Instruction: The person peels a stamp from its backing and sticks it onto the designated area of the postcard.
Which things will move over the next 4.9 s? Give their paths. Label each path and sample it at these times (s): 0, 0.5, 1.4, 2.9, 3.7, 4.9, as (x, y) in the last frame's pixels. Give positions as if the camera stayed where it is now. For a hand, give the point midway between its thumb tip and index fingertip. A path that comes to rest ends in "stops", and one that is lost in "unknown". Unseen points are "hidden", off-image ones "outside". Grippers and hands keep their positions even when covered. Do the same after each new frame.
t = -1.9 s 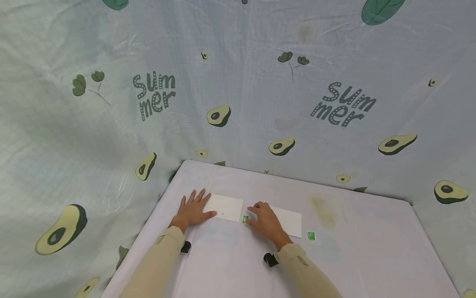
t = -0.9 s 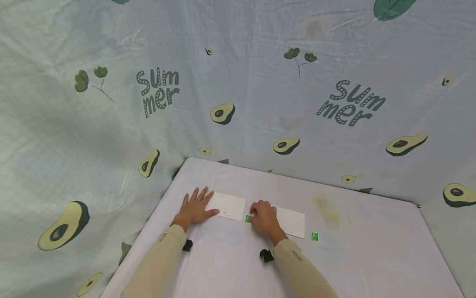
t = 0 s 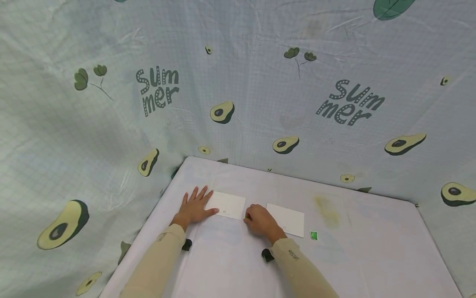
small green stamp: hidden hidden hidden (253, 206) (254, 201) (256, 191)
right hand: (243, 221) (243, 220) (243, 219) (251, 209) (252, 200) (256, 190)

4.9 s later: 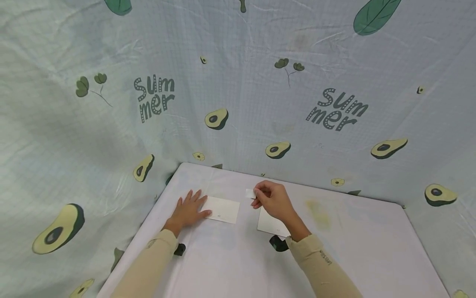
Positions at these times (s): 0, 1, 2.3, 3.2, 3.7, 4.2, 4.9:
right hand: (250, 192) (251, 193) (244, 200) (244, 201) (244, 203) (245, 204) (248, 204)

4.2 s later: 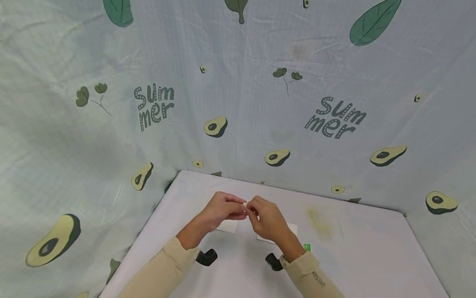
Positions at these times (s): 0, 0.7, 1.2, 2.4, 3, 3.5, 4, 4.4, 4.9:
small translucent stamp backing: hidden hidden hidden hidden hidden (262, 204) (259, 207) (252, 213) (251, 220)
left hand: (243, 205) (244, 208) (245, 210) (248, 209) (248, 209) (244, 207) (238, 201) stops
right hand: (244, 212) (247, 212) (248, 213) (252, 210) (253, 209) (260, 203) (255, 209) (249, 214) (247, 218)

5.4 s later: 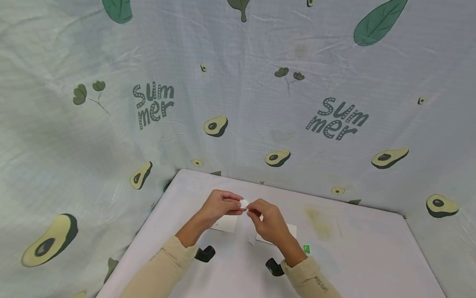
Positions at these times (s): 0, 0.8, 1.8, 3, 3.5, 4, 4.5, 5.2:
small green stamp: (244, 204) (247, 205) (251, 204) (254, 206) (258, 207) (258, 209) (256, 210) (252, 210)
left hand: (239, 203) (242, 199) (247, 205) (243, 205) (225, 200) (209, 204) (205, 208) (207, 211)
right hand: (243, 212) (244, 210) (250, 205) (251, 205) (256, 207) (257, 208) (255, 210) (251, 210)

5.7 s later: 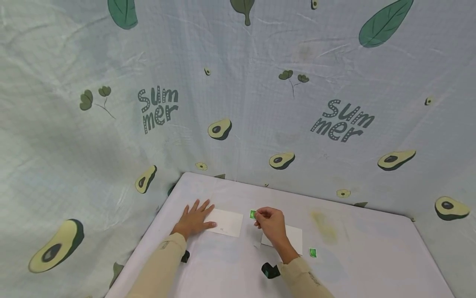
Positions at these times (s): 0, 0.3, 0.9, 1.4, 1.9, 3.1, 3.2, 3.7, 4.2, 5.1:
small green stamp: (253, 214) (251, 215) (247, 217) (244, 217) (240, 217) stops
right hand: (252, 214) (250, 214) (246, 216) (243, 216) (239, 216) (238, 218) (238, 218) (237, 218) (239, 217) (241, 217)

